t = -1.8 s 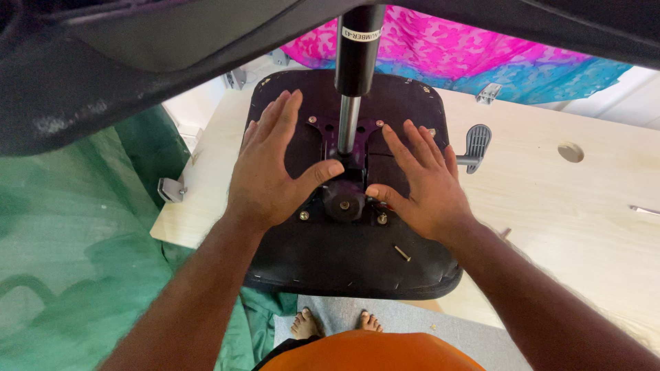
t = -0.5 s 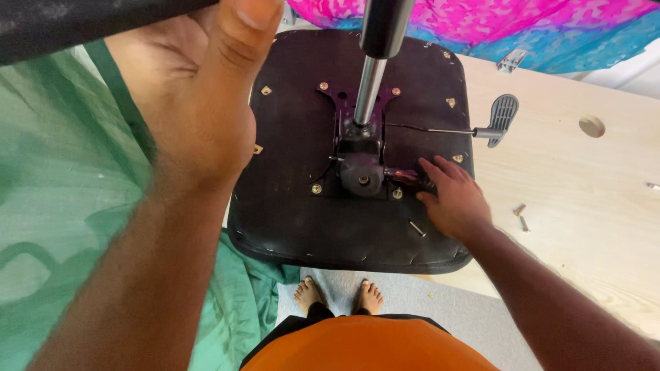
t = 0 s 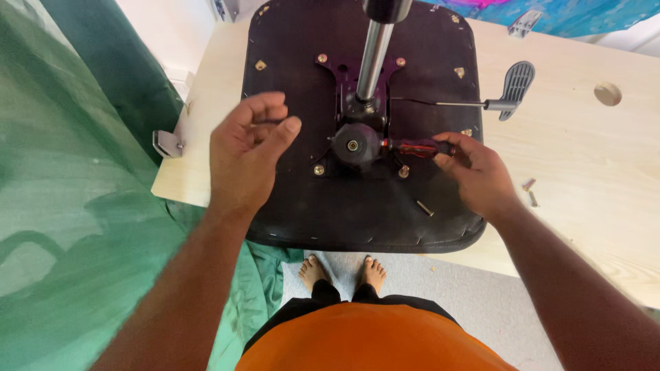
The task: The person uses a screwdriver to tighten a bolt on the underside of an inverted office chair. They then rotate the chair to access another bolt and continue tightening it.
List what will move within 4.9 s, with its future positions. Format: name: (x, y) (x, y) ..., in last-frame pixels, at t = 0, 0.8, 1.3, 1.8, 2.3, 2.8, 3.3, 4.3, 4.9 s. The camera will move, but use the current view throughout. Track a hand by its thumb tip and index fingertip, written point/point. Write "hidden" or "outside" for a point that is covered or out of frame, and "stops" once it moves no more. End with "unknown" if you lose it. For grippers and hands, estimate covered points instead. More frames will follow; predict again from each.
red and black screwdriver: (406, 147) (454, 115) (485, 122) (456, 122) (451, 122) (447, 126) (439, 130) (429, 136) (427, 118)
left hand: (296, 122)/(282, 96) (373, 177)/(362, 133) (370, 195)/(345, 151) (410, 232)/(392, 165) (408, 231)/(393, 167) (407, 225)/(392, 167) (406, 222)/(392, 169) (451, 106)/(452, 48) (445, 116)/(437, 98)
right hand: (436, 160)/(437, 143) (515, 109)/(506, 101) (521, 96)/(540, 81) (473, 100)/(491, 78) (466, 104)/(484, 82) (455, 110)/(470, 86) (452, 120)/(459, 79) (434, 124)/(448, 69) (413, 143)/(445, 67)

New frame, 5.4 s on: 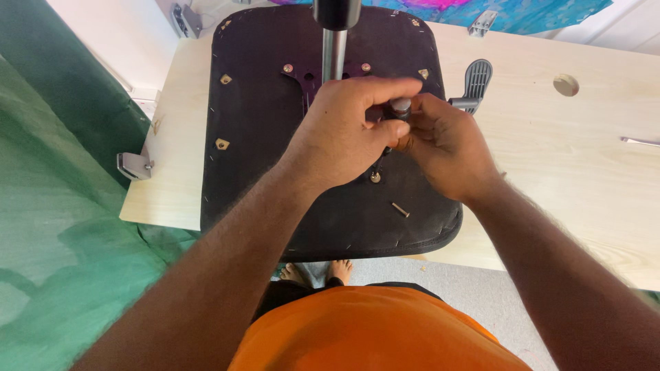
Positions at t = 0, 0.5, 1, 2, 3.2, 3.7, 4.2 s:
left hand: (408, 124)/(418, 80) (412, 122)/(399, 97) (408, 121)/(415, 80) (401, 120)/(411, 81) (402, 111)/(421, 79) (400, 111)/(417, 80) (402, 106)/(425, 73)
right hand: (393, 135)/(387, 113) (381, 142)/(392, 106) (385, 139)/(393, 108) (389, 137)/(389, 109) (389, 142)/(396, 106) (385, 145)/(399, 102) (389, 137)/(396, 108)

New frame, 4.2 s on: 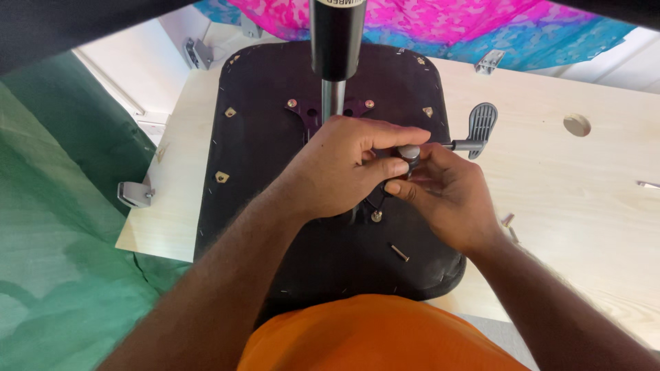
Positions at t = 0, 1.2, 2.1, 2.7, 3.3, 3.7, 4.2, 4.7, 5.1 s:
left hand: (404, 165)/(427, 134) (407, 162)/(420, 138) (400, 164)/(414, 131) (408, 175)/(410, 120) (406, 172)/(411, 141) (413, 179)/(411, 140) (400, 168)/(415, 138) (403, 162)/(405, 136) (404, 168)/(407, 123)

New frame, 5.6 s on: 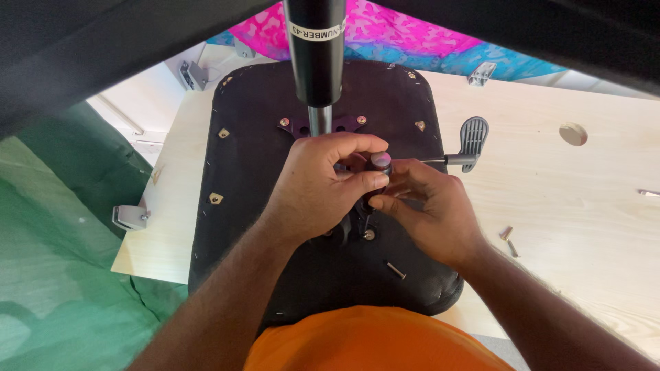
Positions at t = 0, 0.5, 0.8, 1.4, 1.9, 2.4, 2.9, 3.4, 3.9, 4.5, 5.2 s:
red and black screwdriver: (376, 180) (377, 180) (377, 181) (377, 180) (376, 180) (376, 180) (376, 181) (377, 181) (375, 183) (378, 186) (430, 171)
left hand: (383, 177)/(386, 148) (385, 176)/(386, 150) (388, 175)/(387, 150) (387, 175)/(386, 147) (388, 176)/(385, 148) (390, 177)/(384, 153) (392, 178)/(384, 150) (394, 179)/(389, 151) (392, 180)/(385, 155) (393, 185)/(387, 156) (396, 280)/(401, 235)
right hand: (375, 203)/(377, 173) (375, 203)/(378, 171) (375, 203)/(378, 171) (376, 202)/(379, 170) (374, 203)/(380, 167) (374, 202)/(377, 171) (378, 199)/(375, 169) (379, 198)/(375, 169) (377, 202)/(373, 174) (378, 204)/(377, 179) (439, 170)/(435, 163)

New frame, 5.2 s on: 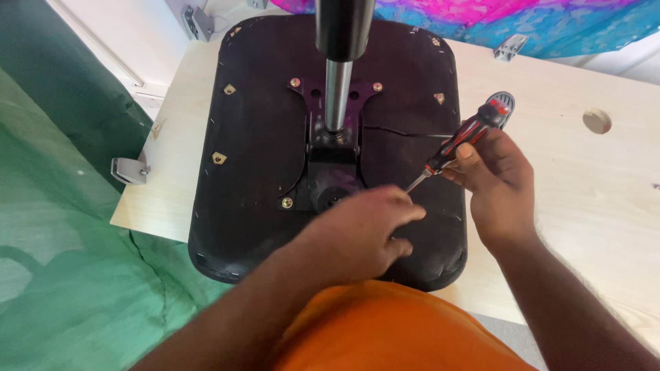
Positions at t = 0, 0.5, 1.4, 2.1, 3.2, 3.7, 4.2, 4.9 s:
red and black screwdriver: (454, 147) (459, 157) (469, 183) (417, 200) (443, 197) (453, 195) (452, 195) (500, 191)
brass round-head bolt: (384, 207) (388, 205) (389, 206) (377, 209) hidden (416, 199) (416, 201) hidden
left hand: (406, 255)/(415, 211) (384, 265)/(382, 211) (375, 247)/(376, 209) (375, 256)/(375, 212) (403, 209)/(402, 206) (411, 196)/(412, 193) (414, 197)/(419, 197) (429, 199)/(431, 173)
right hand: (464, 146)/(460, 139) (474, 150)/(468, 146) (491, 170)/(476, 168) (387, 211)/(404, 207) (409, 203)/(416, 202) (415, 208)/(430, 210) (419, 209)/(425, 206) (475, 198)/(485, 195)

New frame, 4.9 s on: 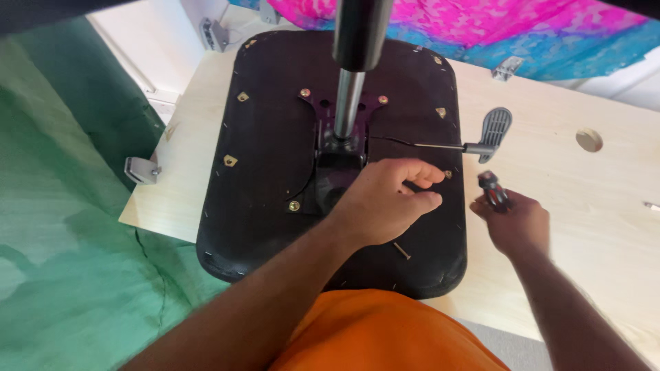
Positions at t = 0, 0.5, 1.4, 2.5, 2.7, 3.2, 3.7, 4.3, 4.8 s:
red and black screwdriver: (498, 200) (493, 206) (476, 173) (303, 160) (306, 159) (305, 161) (304, 165) (294, 169) (289, 160)
black office chair: (338, 160) (338, 160) (338, 160) (287, 174) (282, 163) (326, 161) stops
left hand: (435, 201)/(436, 177) (393, 190)/(394, 173) (282, 226)/(255, 168) (79, 145)/(29, 83) (89, 109)/(51, 65) (267, 159)/(273, 134) (295, 156)/(302, 126) (295, 164)/(309, 132) (295, 163)/(302, 128)
right hand: (474, 206)/(483, 204) (475, 212)/(490, 215) (452, 172)/(458, 167) (296, 176)/(296, 136) (298, 178)/(304, 143) (298, 175)/(306, 146) (300, 176)/(309, 151) (296, 187)/(301, 168) (278, 182)/(299, 148)

